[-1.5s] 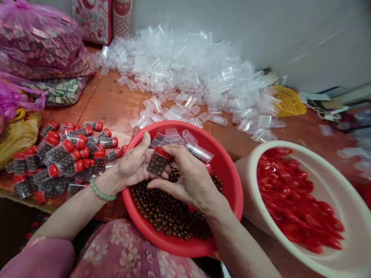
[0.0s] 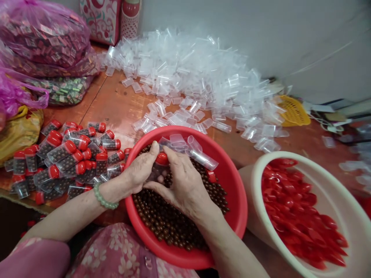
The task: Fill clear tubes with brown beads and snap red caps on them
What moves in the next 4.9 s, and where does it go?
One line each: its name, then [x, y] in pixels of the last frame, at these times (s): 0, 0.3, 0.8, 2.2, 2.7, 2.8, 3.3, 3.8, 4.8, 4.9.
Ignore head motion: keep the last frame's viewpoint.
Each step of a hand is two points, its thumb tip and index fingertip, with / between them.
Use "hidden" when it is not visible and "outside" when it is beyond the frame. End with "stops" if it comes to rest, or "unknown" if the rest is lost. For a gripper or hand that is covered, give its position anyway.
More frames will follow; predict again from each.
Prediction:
left hand: [156, 140]/[166, 170] [153, 140]/[167, 167] [152, 137]/[168, 173] [160, 140]/[169, 173] [163, 146]/[173, 161] [159, 149]/[165, 156] [158, 150]/[167, 151] [152, 144]/[170, 157] [157, 138]/[177, 162] [158, 138]/[176, 160]
right hand: [147, 180]/[160, 147] [143, 181]/[156, 146] [161, 166]/[155, 154] [149, 187]/[154, 154] [152, 177]/[160, 150] [151, 176]/[157, 149] [149, 176]/[157, 151] [151, 175]/[158, 148] [164, 158]/[169, 158] [164, 159]/[168, 159]

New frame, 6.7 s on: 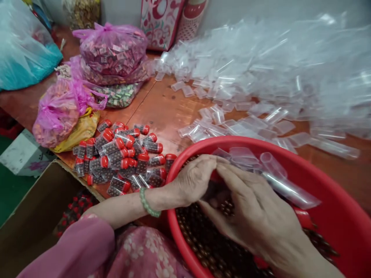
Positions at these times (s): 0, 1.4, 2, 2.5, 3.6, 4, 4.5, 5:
clear tube of brown beads: hidden [253, 218] [244, 193] [247, 205] [259, 214] [244, 205] [241, 201] [247, 209]
red cap: hidden hidden [298, 248] [262, 239] [350, 236] [333, 227] [273, 222] [274, 241]
red cap: hidden hidden [284, 259] hidden [301, 242] [276, 226] [266, 229] hidden
left hand: [216, 164]/[237, 175] [261, 243]/[274, 211] [261, 213]/[251, 196] [270, 231]/[267, 206] [327, 271]/[266, 220] [287, 241]/[253, 210] [269, 238]/[255, 206] [243, 225]/[270, 213]
right hand: [200, 192]/[216, 163] [264, 233]/[259, 212] [291, 232]/[284, 232] [266, 242]/[254, 235] [340, 243]/[369, 227] [305, 223]/[313, 191] [274, 228]/[258, 203] [277, 251]/[258, 218]

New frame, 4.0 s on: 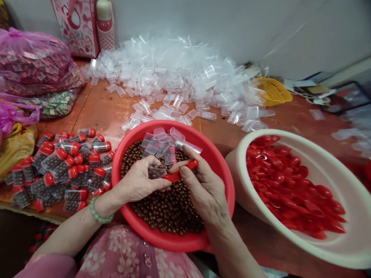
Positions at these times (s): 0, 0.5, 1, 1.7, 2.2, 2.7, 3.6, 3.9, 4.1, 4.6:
clear tube of brown beads: [157, 171] [154, 170] [157, 174] [158, 174] [157, 172] [157, 172] [153, 169] [153, 168] [151, 171] [143, 168]
red cap: [191, 165] [170, 176] [171, 188] [172, 164] [177, 164] [162, 162] [156, 160] [156, 158] [155, 161] [147, 158]
left hand: [176, 184]/[162, 173] [169, 187]/[163, 170] [156, 186]/[169, 171] [165, 184]/[172, 178] [167, 182]/[172, 176] [170, 180]/[170, 174] [165, 176]/[171, 170] [165, 175]/[175, 166] [165, 176]/[172, 169] [163, 167]/[166, 165]
right hand: [181, 169]/[182, 148] [172, 179]/[162, 167] [175, 193]/[161, 177] [176, 164]/[171, 159] [179, 164]/[173, 160] [166, 163]/[162, 159] [159, 160]/[163, 159] [160, 158]/[165, 158] [161, 162]/[162, 161] [146, 173]/[148, 149]

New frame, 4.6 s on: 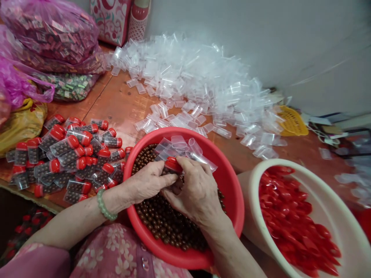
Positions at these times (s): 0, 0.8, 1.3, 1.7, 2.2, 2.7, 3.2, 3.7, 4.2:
clear tube of brown beads: [170, 175] [165, 180] [166, 178] [181, 176] [162, 179] [156, 180] [95, 158] [100, 162] [100, 162]
red cap: [173, 164] [169, 167] [169, 165] [188, 164] [164, 166] [157, 168] [96, 147] [101, 153] [101, 153]
clear tube of brown beads: hidden hidden hidden hidden hidden hidden hidden [186, 169] [187, 186]
clear tube of brown beads: hidden hidden hidden hidden [208, 161] [208, 161] [204, 155] [204, 177] [209, 190]
left hand: [193, 180]/[189, 176] [168, 152]/[175, 171] [164, 150]/[178, 172] [153, 143]/[167, 157] [169, 192]/[166, 166] [165, 181]/[163, 169] [95, 155]/[91, 141] [173, 181]/[184, 164] [179, 191]/[182, 180]
right hand: [162, 179]/[175, 155] [155, 184]/[168, 159] [156, 184]/[167, 159] [170, 178]/[193, 155] [155, 186]/[163, 160] [145, 192]/[156, 161] [210, 167]/[207, 163] [194, 182]/[194, 169] [185, 193]/[189, 180]

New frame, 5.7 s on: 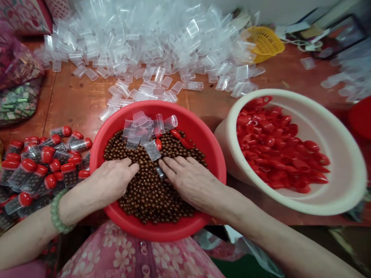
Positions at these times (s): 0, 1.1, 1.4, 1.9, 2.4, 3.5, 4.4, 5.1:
clear tube of brown beads: hidden hidden [147, 169] [151, 168] [137, 159] [148, 170] [132, 162] [134, 168]
clear tube of brown beads: [161, 171] [162, 172] [162, 172] [165, 178] [162, 174] hidden [157, 178] [155, 182]
red cap: hidden hidden hidden hidden hidden [169, 182] [155, 158] [144, 155]
right hand: [173, 173]/[160, 161] [168, 180]/[162, 179] [167, 179]/[162, 172] [167, 184]/[165, 180] [171, 185]/[162, 177] [163, 172]/[163, 172] [154, 163]/[153, 154] [148, 163]/[140, 152]

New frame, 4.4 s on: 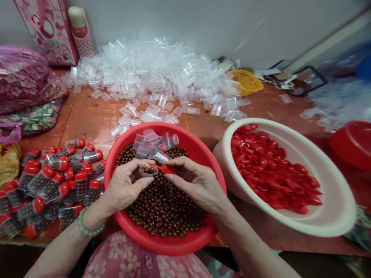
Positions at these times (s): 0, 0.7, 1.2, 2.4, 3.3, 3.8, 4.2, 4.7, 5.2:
clear tube of brown beads: [147, 171] [148, 177] [144, 171] [142, 168] [141, 171] [140, 169] [142, 170] [137, 171] [138, 173]
clear tube of brown beads: [169, 188] [168, 190] [167, 192] [163, 193] [163, 196] [159, 199] [159, 196] hidden hidden
red cap: [166, 170] [157, 166] [168, 160] [161, 164] [145, 161] [140, 160] [142, 161] [137, 160] [138, 162]
left hand: [155, 179]/[155, 169] [156, 185]/[156, 177] [157, 178]/[153, 170] [151, 176]/[152, 172] [150, 183]/[155, 168] [149, 176]/[156, 167] [147, 174]/[154, 164] [147, 173]/[151, 165] [147, 175]/[150, 170]
right hand: [165, 174]/[164, 166] [160, 173]/[153, 163] [168, 163]/[161, 157] [160, 166]/[156, 160] [146, 162]/[146, 157] [141, 162]/[144, 158] [145, 164]/[145, 160] [133, 181]/[134, 154] [136, 182]/[132, 157]

